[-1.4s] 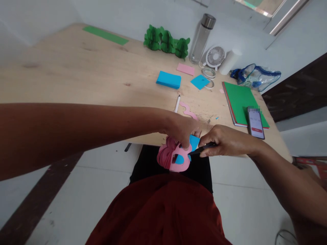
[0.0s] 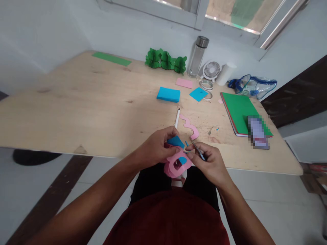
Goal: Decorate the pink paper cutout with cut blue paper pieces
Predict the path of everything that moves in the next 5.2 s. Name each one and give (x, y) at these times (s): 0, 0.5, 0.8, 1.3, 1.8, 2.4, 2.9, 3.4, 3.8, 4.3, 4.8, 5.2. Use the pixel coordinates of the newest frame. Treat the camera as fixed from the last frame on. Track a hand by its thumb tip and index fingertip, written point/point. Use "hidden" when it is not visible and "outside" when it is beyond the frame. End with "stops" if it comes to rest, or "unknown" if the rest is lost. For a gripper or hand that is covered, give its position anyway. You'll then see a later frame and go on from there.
small dark scissors: (198, 150) (197, 151) (198, 149) (214, 141) (190, 153) (189, 156) (195, 168) (194, 169) (193, 168) (193, 168) (194, 168) (195, 171)
curved blue paper scrap: (186, 146) (186, 149) (186, 150) (205, 134) stops
right hand: (186, 155)/(185, 155) (187, 153)/(188, 157) (187, 152)/(188, 158) (207, 142)/(210, 134) (189, 155)/(191, 165) (188, 157)/(187, 168) (190, 156)/(192, 170) (189, 158)/(192, 172) (190, 158)/(192, 173) (190, 158)/(193, 173) (192, 158)/(193, 172) (192, 159)/(193, 175)

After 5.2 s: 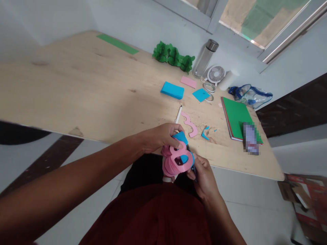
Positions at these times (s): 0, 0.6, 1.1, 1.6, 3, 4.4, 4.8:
small dark scissors: (193, 165) hidden hidden hidden hidden (191, 151) (192, 151)

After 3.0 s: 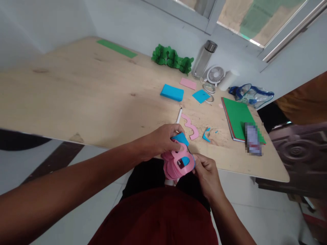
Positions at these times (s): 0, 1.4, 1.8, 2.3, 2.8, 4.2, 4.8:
pink paper cutout with blue paper: (178, 159) (177, 160) (176, 161) (175, 161) (173, 161) (174, 165) (173, 166)
left hand: (184, 150)/(183, 140) (186, 151)/(188, 141) (184, 152)/(188, 141) (184, 152)/(188, 142) (182, 152)/(187, 144) (183, 155)/(188, 149) (182, 156)/(186, 150)
right hand: (192, 155)/(194, 172) (193, 154)/(197, 171) (192, 154)/(195, 169) (192, 154)/(192, 167) (192, 155)/(189, 166) (191, 157)/(187, 166) (189, 158)/(183, 164)

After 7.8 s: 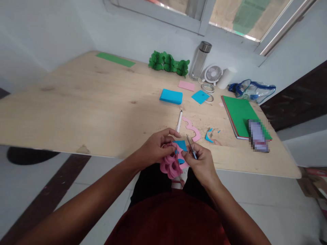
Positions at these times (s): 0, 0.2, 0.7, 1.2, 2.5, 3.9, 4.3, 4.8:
pink paper cutout with blue paper: (174, 160) (175, 160) (174, 160) (174, 161) (173, 164) (174, 165) (174, 165) (175, 167)
small dark scissors: (192, 148) (191, 148) (191, 159) (190, 158) (191, 158) (193, 159) (193, 159) (195, 161)
right hand: (183, 153)/(188, 157) (182, 153)/(187, 157) (192, 165)/(191, 168) (189, 164)/(189, 168) (187, 160)/(185, 164) (188, 162)/(188, 166) stops

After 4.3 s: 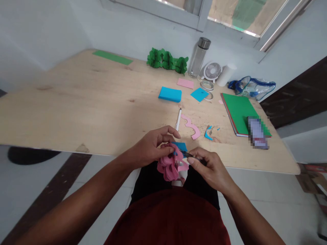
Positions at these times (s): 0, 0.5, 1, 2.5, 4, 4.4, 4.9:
pink paper cutout with blue paper: (173, 162) (174, 164) (176, 166) (176, 174) (180, 168) stops
small dark scissors: (192, 156) (194, 158) (195, 158) stops
left hand: (176, 150)/(179, 141) (178, 153)/(180, 142) (180, 153)/(179, 140) (181, 158)/(183, 146) (186, 154)/(184, 142) (184, 156)/(184, 142) (184, 154)/(187, 143)
right hand: (188, 159)/(187, 163) (188, 161)/(188, 165) (189, 160)/(189, 164) (193, 163)/(193, 163) (190, 159)/(191, 168) (191, 160)/(189, 166) (193, 159)/(193, 166)

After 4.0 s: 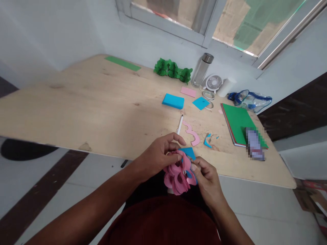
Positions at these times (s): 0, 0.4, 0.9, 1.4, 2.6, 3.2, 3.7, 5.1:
left hand: (186, 159)/(185, 147) (185, 160)/(185, 147) (185, 159)/(188, 148) (187, 158)/(191, 147) (184, 158)/(194, 148) (184, 160)/(194, 151) (186, 158)/(196, 151) unknown
right hand: (190, 165)/(189, 173) (190, 165)/(188, 171) (192, 164)/(192, 172) (194, 164)/(196, 172) (196, 164)/(195, 170) stops

